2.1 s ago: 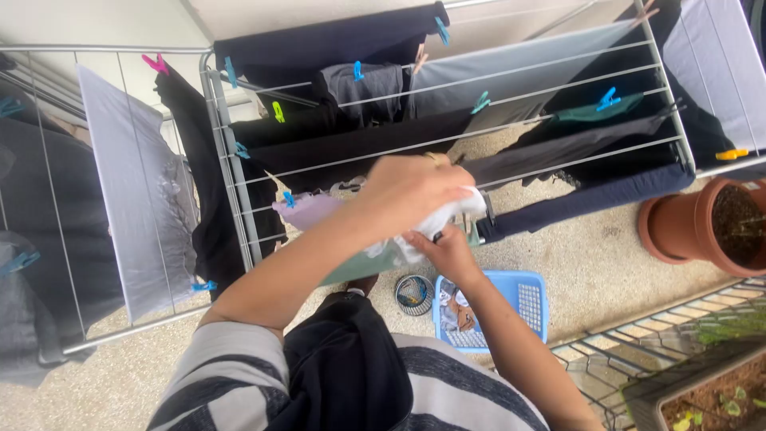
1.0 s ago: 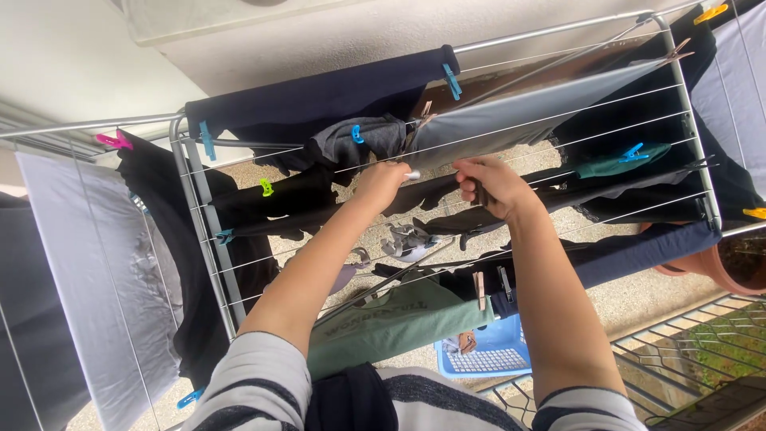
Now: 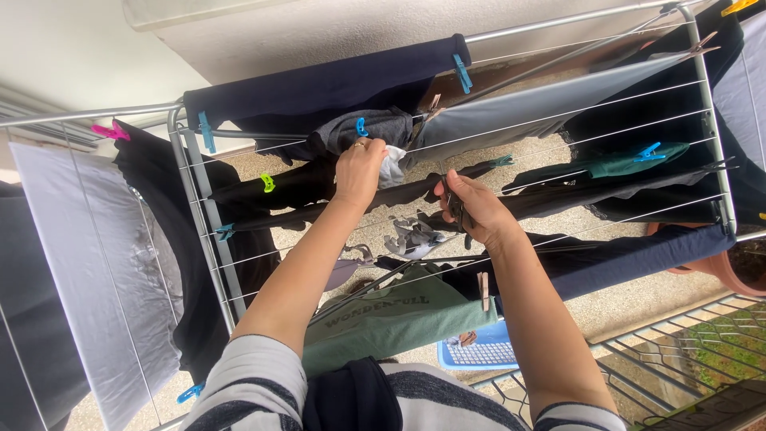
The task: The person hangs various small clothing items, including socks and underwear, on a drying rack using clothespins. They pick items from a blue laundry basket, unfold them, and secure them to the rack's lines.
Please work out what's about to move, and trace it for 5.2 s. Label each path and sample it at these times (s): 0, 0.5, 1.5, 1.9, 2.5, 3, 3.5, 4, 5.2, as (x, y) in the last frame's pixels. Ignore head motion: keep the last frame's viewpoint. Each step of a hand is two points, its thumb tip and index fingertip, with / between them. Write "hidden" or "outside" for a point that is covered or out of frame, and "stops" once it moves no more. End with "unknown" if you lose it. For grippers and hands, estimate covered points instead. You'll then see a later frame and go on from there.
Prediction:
small white garment: (391, 165) (390, 174) (380, 164) (370, 172) (370, 172) hidden hidden hidden hidden
white underwear: hidden hidden hidden (475, 310) (475, 310) (475, 310) (475, 310) (482, 289) (513, 326)
dark clothespin: (450, 198) (410, 162) (374, 166) (374, 166) (374, 166) hidden hidden hidden hidden
left hand: (388, 152)/(378, 154) (377, 175)/(371, 172) (358, 173)/(357, 147) (397, 224)/(397, 210) (546, 375)/(552, 376) (483, 367)/(489, 365) (459, 344)/(463, 341) (457, 335)/(460, 332) (464, 339)/(464, 336)
right hand: (451, 168)/(438, 190) (416, 159)/(414, 152) (432, 200)/(435, 190) (534, 306)/(533, 299) (554, 417)/(554, 412) (475, 394)/(477, 392) (470, 343)/(474, 338) (470, 302)/(472, 298) (507, 347)/(514, 350)

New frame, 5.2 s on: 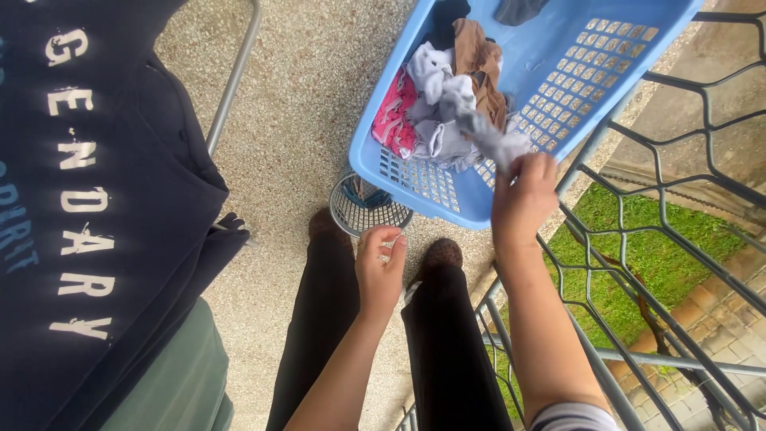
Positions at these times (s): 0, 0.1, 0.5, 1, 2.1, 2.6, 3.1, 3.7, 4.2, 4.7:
white underwear: (481, 129) (463, 145) (404, 221) (433, 296) (430, 254) (395, 318) (383, 305) (372, 340) outside outside
pink underwear: (394, 116) (394, 116) (394, 116) (393, 109) (439, 302) (432, 349) (411, 348) (394, 367) (353, 422) outside
left hand: (402, 240)/(399, 235) (403, 234)/(409, 236) (394, 236)/(397, 228) (449, 324)/(434, 315) (448, 310)/(445, 313) (436, 359)/(433, 324) (429, 358)/(416, 344) (414, 384)/(393, 362) outside/(345, 423) outside
right hand: (503, 165)/(513, 171) (485, 193)/(485, 213) (397, 306)/(401, 291) (388, 146)/(386, 138) (416, 309)/(418, 307) (374, 198)/(385, 200) (371, 193)/(384, 188) (455, 365)/(456, 358) outside unknown

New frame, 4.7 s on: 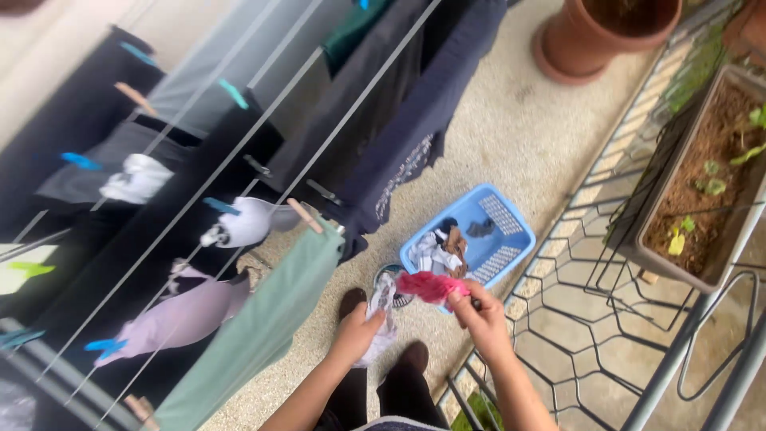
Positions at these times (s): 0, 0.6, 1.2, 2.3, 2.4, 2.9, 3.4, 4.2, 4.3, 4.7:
white underwear: (381, 317) (321, 339) (312, 326) (431, 313) (421, 306) (374, 300) (389, 286) (433, 290) (431, 297) (446, 324)
pink underwear: (431, 287) (341, 140) (334, 147) stops
wooden clothespin: hidden hidden (393, 324) hidden hidden (512, 325) hidden hidden hidden hidden
left hand: (384, 311)/(373, 322) (338, 325)/(329, 320) (320, 242)/(354, 251) (381, 291)/(398, 297) (342, 271)/(362, 287) (290, 245)/(292, 254) (283, 228)/(284, 246) (407, 275)/(399, 274) (430, 301)/(401, 256) (445, 316)/(437, 307)
right hand: (452, 296)/(443, 287) (297, 181)/(302, 163) (339, 373)/(344, 272) (507, 300)/(488, 276) (510, 298)/(500, 294) (483, 352)/(484, 325) (521, 311)/(494, 291) (471, 293)/(474, 288) (469, 298)/(482, 279) (451, 314)/(456, 300)

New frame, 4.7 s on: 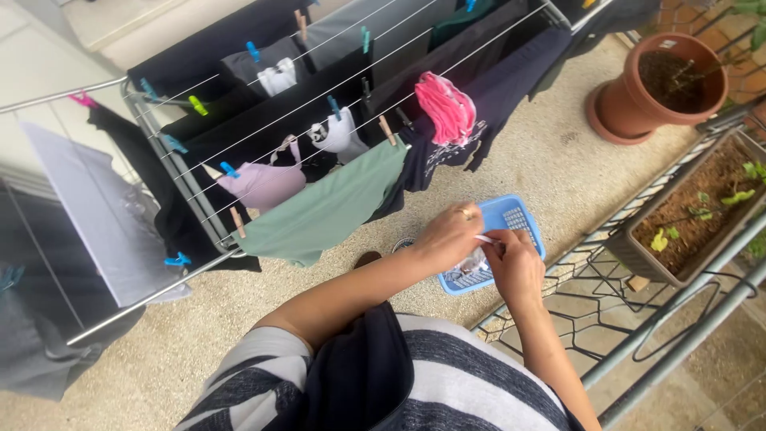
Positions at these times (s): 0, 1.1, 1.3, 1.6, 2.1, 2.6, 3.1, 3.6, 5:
white underwear: (478, 249) (373, 154) (340, 116) (321, 83) outside outside outside outside (335, 13)
left hand: (481, 240)/(477, 232) (334, 107)/(343, 107) (298, 71)/(305, 73) (269, 17)/(279, 23) outside outside outside outside (274, 16)/(278, 14)
right hand: (483, 245)/(489, 237) (474, 201)/(480, 190) (437, 188)/(426, 177) (411, 153)/(426, 139) (351, 89)/(353, 84) (326, 24)/(342, 26) outside outside outside

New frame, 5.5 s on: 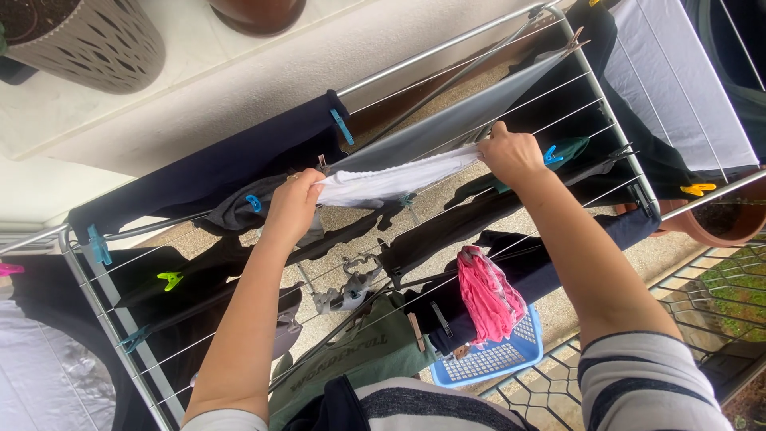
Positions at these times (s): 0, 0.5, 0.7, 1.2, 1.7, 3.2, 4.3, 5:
white underwear: (389, 180) (397, 192) (380, 190) (376, 190) (362, 193) (354, 200) (359, 204) (359, 204)
pink underwear: (490, 295) (490, 295) (490, 295) (490, 295) (490, 295) (490, 295) (495, 279) (503, 273)
wooden clothespin: hidden hidden hidden (481, 243) (425, 249) (352, 190) stops
left hand: (320, 187)/(325, 181) (374, 191)/(372, 189) (384, 193)/(378, 194) (363, 178)/(362, 182) (360, 184)/(347, 176) (339, 208)/(338, 193) (467, 269)/(470, 266) (509, 286)/(518, 268)
right hand: (480, 157)/(488, 155) (469, 164)/(477, 150) (486, 145)/(504, 145) (472, 209)/(455, 219) (427, 220)/(421, 229) (391, 198)/(394, 184) (527, 287)/(529, 288) (541, 271)/(540, 273)

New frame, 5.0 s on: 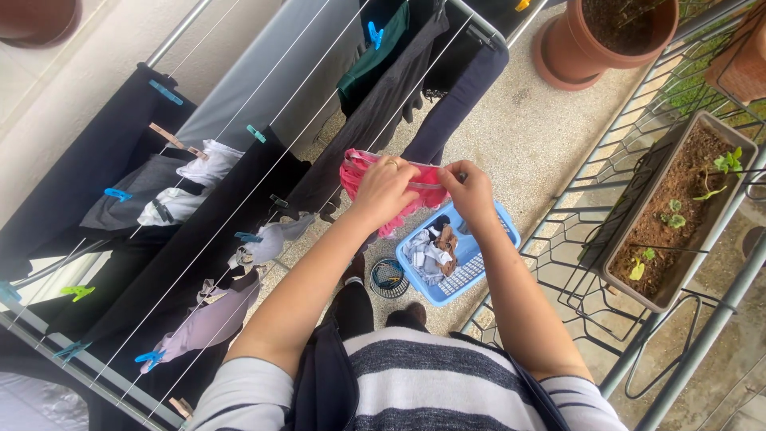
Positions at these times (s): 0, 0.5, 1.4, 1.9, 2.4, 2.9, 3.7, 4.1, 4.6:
pink underwear: (395, 186) (389, 188) (382, 194) (382, 194) (358, 229) (484, 310) outside outside outside
left hand: (416, 197)/(418, 177) (407, 205)/(398, 183) (360, 151)/(351, 149) (389, 199)/(382, 156) (364, 217)/(372, 151) (430, 247)/(420, 226) (454, 264)/(443, 255) (445, 275)/(441, 258) (450, 276)/(439, 252)
right hand: (439, 171)/(442, 173) (436, 170)/(438, 167) (394, 200)/(395, 194) (360, 203)/(371, 204) (410, 240)/(425, 244) (493, 250)/(496, 280) (491, 275)/(485, 295) (486, 285)/(499, 276) (472, 309)/(479, 307)

